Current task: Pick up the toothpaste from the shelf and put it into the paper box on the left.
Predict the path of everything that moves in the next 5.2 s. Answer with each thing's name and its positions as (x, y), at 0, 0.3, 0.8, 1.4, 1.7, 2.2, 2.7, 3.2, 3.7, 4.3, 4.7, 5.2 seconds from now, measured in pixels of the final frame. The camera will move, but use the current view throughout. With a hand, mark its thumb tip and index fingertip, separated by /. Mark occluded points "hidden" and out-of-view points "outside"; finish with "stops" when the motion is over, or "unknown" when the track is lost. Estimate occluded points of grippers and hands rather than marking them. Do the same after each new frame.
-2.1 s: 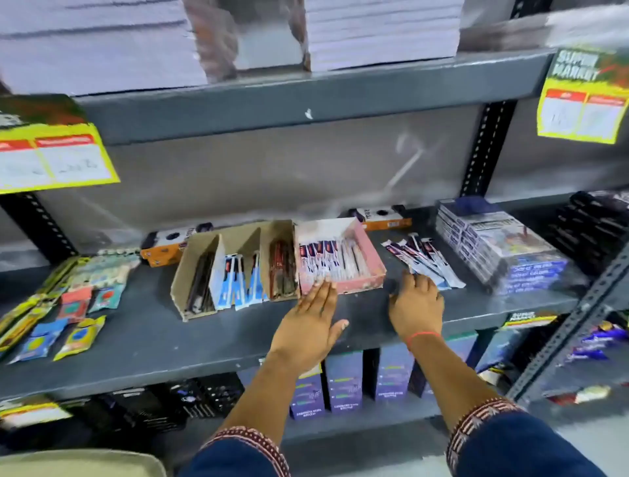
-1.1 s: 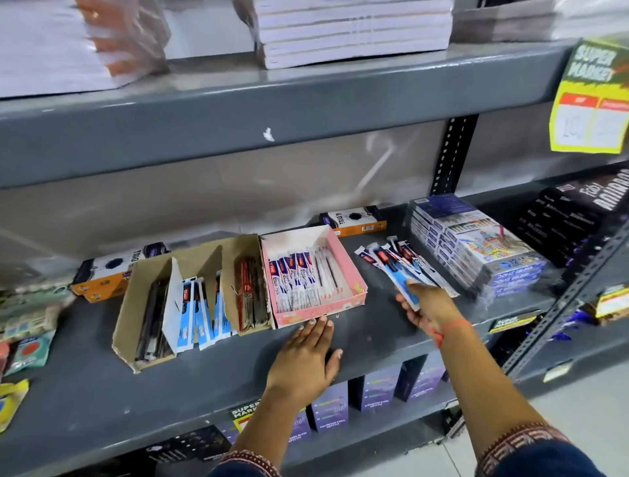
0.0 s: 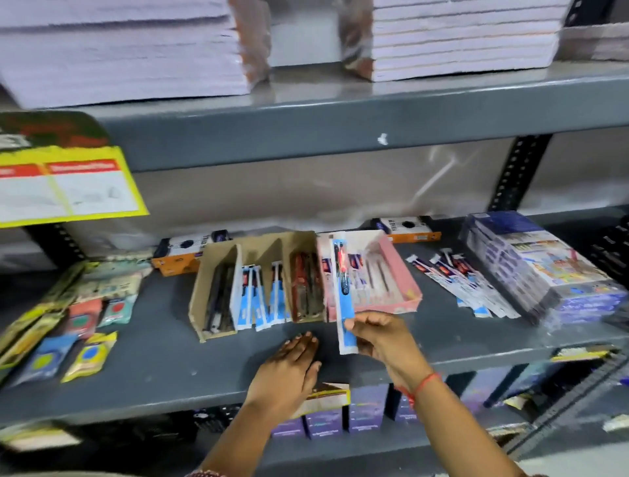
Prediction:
blue slim packet: (343, 293) (265, 285) (268, 276) (266, 294) (266, 294) (266, 294) (266, 294) (266, 294) (266, 294) (266, 294) hidden hidden
blue slim packet: hidden hidden hidden hidden hidden (450, 270) (449, 273) (435, 277) (420, 314) (305, 299) (257, 287) (265, 295)
white and purple slim packet: hidden hidden hidden hidden hidden (442, 277) (427, 306) stops
left hand: (316, 347)/(314, 360) (259, 352)/(262, 358) (260, 353)/(265, 357) (332, 358)/(324, 364) (388, 353)/(375, 322) (382, 358)/(377, 317) (378, 349)/(367, 358) (386, 354)/(376, 318) (386, 358)/(373, 322) (303, 358)/(299, 335) (252, 360)/(256, 363) (254, 374)/(254, 364)
right hand: (343, 327)/(344, 329) (271, 297)/(268, 277) (265, 292)/(263, 294) (358, 255)/(349, 242) (463, 291)/(467, 279) (458, 285)/(459, 286) (446, 289)/(463, 284) (432, 297)/(440, 296) (414, 346)/(423, 350) (312, 326)/(317, 314) (262, 291)/(258, 288) (267, 286)/(265, 286)

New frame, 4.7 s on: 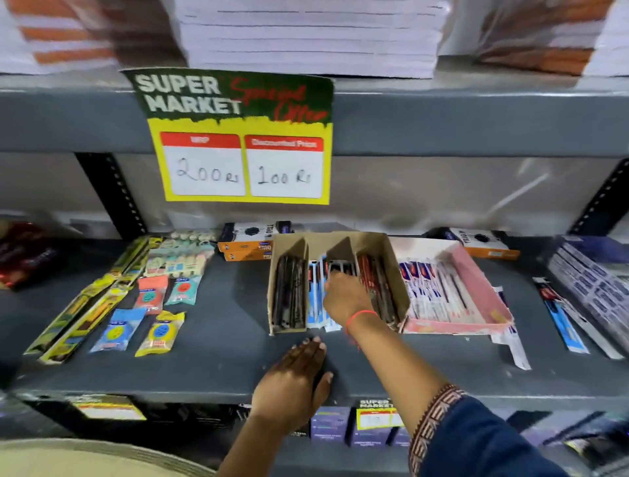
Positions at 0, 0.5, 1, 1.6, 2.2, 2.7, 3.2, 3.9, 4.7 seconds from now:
blue slim packet: (560, 316) (560, 316) (560, 316) (547, 314) (534, 313) (465, 303) (338, 306) (331, 293) (335, 293)
white and purple slim packet: (588, 328) (588, 328) (588, 328) (588, 328) (588, 328) (588, 328) (588, 328) (588, 328) (548, 320)
left hand: (329, 364)/(324, 365) (328, 378)/(320, 366) (434, 373)/(408, 347) (476, 371)/(456, 329) (496, 382)/(455, 330) (421, 363)/(401, 333) (310, 362)/(308, 367) (313, 367)/(309, 355) (481, 377)/(459, 333)
right hand: (340, 292)/(331, 287) (347, 288)/(340, 287) (524, 312)/(511, 310) (554, 334)/(560, 331) (532, 360)/(550, 358) (474, 348)/(482, 343) (351, 338)/(340, 339) (352, 316)/(342, 311) (565, 329)/(560, 322)

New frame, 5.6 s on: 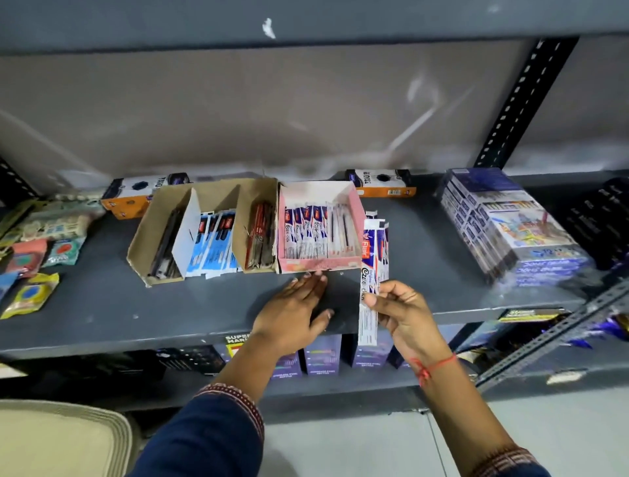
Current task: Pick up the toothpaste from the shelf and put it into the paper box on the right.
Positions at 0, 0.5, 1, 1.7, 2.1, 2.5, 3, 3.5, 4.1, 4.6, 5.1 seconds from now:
white and purple slim packet: (369, 281) (320, 204) (315, 228) (315, 228) (315, 228) hidden hidden hidden hidden hidden hidden
white and purple slim packet: (383, 253) hidden hidden (367, 224) (312, 203) (281, 210) (276, 207) (276, 207) (276, 207) hidden hidden
white and purple slim packet: (364, 243) (364, 243) (364, 243) (364, 243) (364, 243) (364, 243) (364, 243) (392, 212) (315, 206) (322, 230) (324, 230)
left hand: (333, 303)/(326, 266) (305, 310)/(304, 273) (308, 310)/(305, 273) (298, 315)/(304, 272) (297, 315)/(304, 270) (302, 310)/(305, 269) (299, 314)/(306, 269) (297, 315)/(301, 270) (301, 313)/(308, 270) (304, 301)/(303, 306) (306, 304)/(306, 276)
right hand: (355, 306)/(377, 298) (333, 214)/(326, 200) (354, 208)/(346, 210) (374, 249)/(384, 251) (348, 239)/(351, 235) (315, 238)/(314, 231) (381, 259)/(383, 255) (389, 250)/(393, 242) (325, 231)/(327, 224) (341, 238)/(345, 237) (332, 241)/(340, 236)

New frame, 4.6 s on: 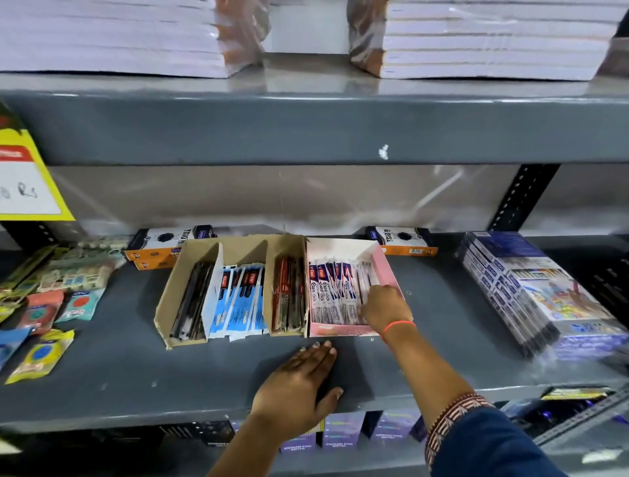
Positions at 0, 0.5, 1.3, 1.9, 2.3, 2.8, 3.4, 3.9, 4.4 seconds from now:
left hand: (339, 374)/(332, 376) (343, 379)/(337, 343) (338, 376)/(330, 367) (341, 379)/(331, 356) (339, 375)/(330, 364) (339, 377)/(327, 357) (340, 388)/(329, 339) (201, 384)/(198, 373) (205, 396)/(204, 373)
right hand: (370, 301)/(373, 299) (360, 303)/(368, 297) (382, 293)/(378, 290) (378, 294)/(378, 283) (347, 301)/(345, 296) (334, 309)/(335, 284) (329, 281)/(344, 247) (227, 319)/(222, 292) (241, 325)/(237, 295)

